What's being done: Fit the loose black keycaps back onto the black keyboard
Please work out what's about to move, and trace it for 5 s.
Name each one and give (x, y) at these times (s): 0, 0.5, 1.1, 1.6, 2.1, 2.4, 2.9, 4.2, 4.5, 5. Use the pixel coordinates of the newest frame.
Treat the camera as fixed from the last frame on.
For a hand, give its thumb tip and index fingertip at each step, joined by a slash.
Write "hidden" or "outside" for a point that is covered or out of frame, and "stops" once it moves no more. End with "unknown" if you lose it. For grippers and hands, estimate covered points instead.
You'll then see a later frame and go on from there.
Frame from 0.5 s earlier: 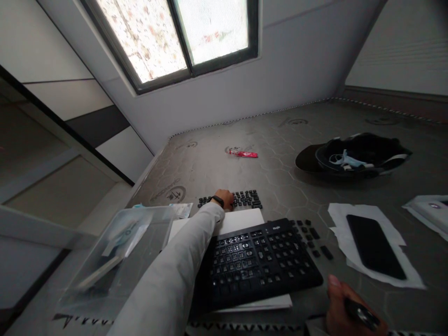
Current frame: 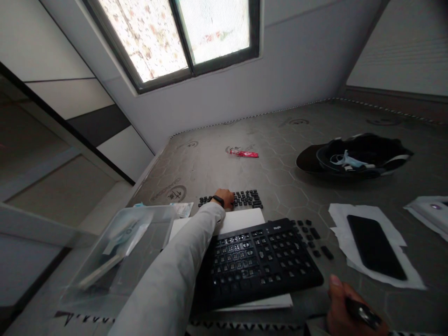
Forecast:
black keycap puller tool: hidden (350, 304) (321, 294) (332, 327) outside (214, 285) (217, 269) (205, 256) (195, 256) (201, 261)
left hand: (235, 205)/(231, 200) (229, 200)/(228, 197) (182, 329)/(183, 299) outside/(173, 308) (186, 326)/(186, 295) (189, 314)/(191, 286) (191, 311)/(186, 282) (187, 310)/(183, 283) stops

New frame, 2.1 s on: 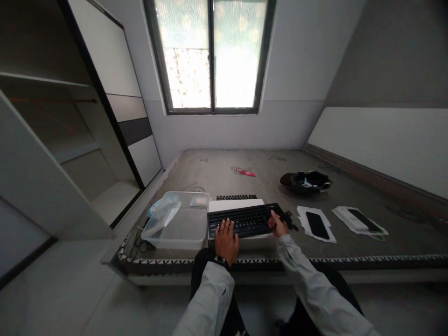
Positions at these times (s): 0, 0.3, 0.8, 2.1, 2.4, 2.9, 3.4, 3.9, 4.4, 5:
black keycap puller tool: (274, 222) (253, 212) (249, 212) (245, 204) (241, 203) (245, 204) (246, 204) (241, 204) (239, 205) (238, 210)
right hand: (272, 210)/(275, 222) (252, 197)/(252, 210) (246, 199)/(248, 211) (236, 199)/(241, 210) (231, 201)/(237, 210) (237, 199)/(241, 211) (238, 200)/(242, 211) (232, 201)/(239, 209) (231, 204)/(235, 212) (231, 208)/(235, 216)

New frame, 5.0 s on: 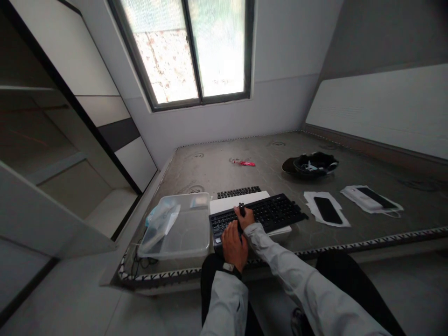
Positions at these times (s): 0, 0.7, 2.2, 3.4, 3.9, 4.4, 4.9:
black keycap puller tool: (242, 210) (243, 216) (255, 210) (248, 219) (252, 221) (253, 222) (281, 203)
left hand: (240, 235)/(237, 222) (239, 231)/(240, 220) (241, 227)/(241, 225) (242, 228)/(241, 223) (241, 228)/(241, 222) (243, 230)/(244, 227) (240, 226)/(240, 221)
right hand: (234, 208)/(239, 217) (235, 213)/(241, 223) (249, 211)/(255, 214) (240, 221)/(248, 231) (244, 224)/(246, 227) (247, 226)/(249, 230) (276, 204)/(275, 204)

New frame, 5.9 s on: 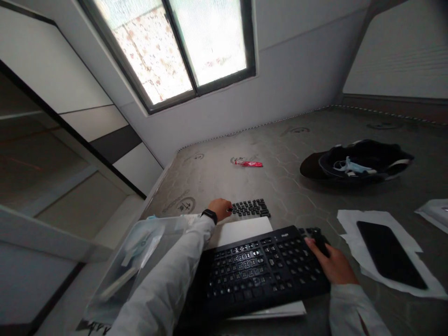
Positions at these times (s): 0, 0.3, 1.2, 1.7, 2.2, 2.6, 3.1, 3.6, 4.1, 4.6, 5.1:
black keycap puller tool: (320, 245) (320, 245) (319, 242) (319, 242) (322, 248) (326, 254) (334, 273) (287, 282) (226, 295) (222, 277) (209, 256)
left hand: (230, 213)/(230, 209) (235, 215)/(232, 212) (237, 215)/(234, 211) (236, 213)/(233, 210) (222, 213)/(217, 217) (181, 307)/(184, 280) outside/(178, 321) outside/(175, 329) outside/(184, 322) outside/(186, 320) outside/(188, 320)
right hand: (306, 240)/(306, 248) (305, 240)/(305, 248) (306, 238)/(304, 246) (307, 239)/(304, 246) (311, 243)/(307, 249) (316, 251)/(309, 248) (322, 271)/(323, 262) unknown

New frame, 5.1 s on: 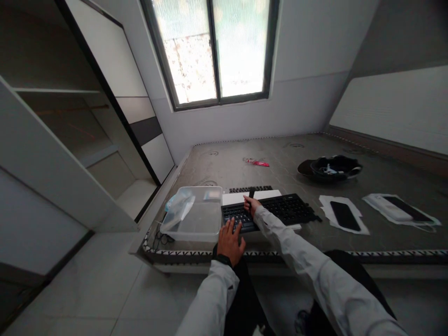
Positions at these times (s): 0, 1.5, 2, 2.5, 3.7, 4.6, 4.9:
black keycap puller tool: (251, 196) (251, 195) (245, 197) (247, 200) (259, 195) (250, 205) (251, 208)
right hand: (243, 193)/(248, 200) (244, 194)/(246, 202) (238, 199)/(242, 206) (240, 200)/(243, 208) (252, 191)/(255, 203) (247, 211)/(251, 209) (248, 213)/(249, 212)

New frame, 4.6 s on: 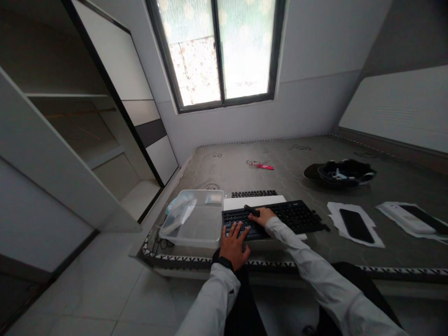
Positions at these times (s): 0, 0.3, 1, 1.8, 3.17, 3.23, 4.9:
black keycap puller tool: (252, 211) (253, 215) (241, 226) (274, 203) (312, 208) stops
small black keycap: hidden hidden hidden (236, 236) (247, 190) (248, 188) hidden
left hand: (248, 247)/(250, 228) (247, 247)/(250, 228) (236, 237)/(237, 234) (238, 237)/(239, 234) (250, 192)/(249, 190) (250, 191)/(249, 189) (250, 193)/(246, 192)
right hand: (249, 218)/(253, 216) (249, 220)/(250, 219) (239, 233)/(239, 229) (273, 206)/(274, 205) (307, 206)/(307, 209) stops

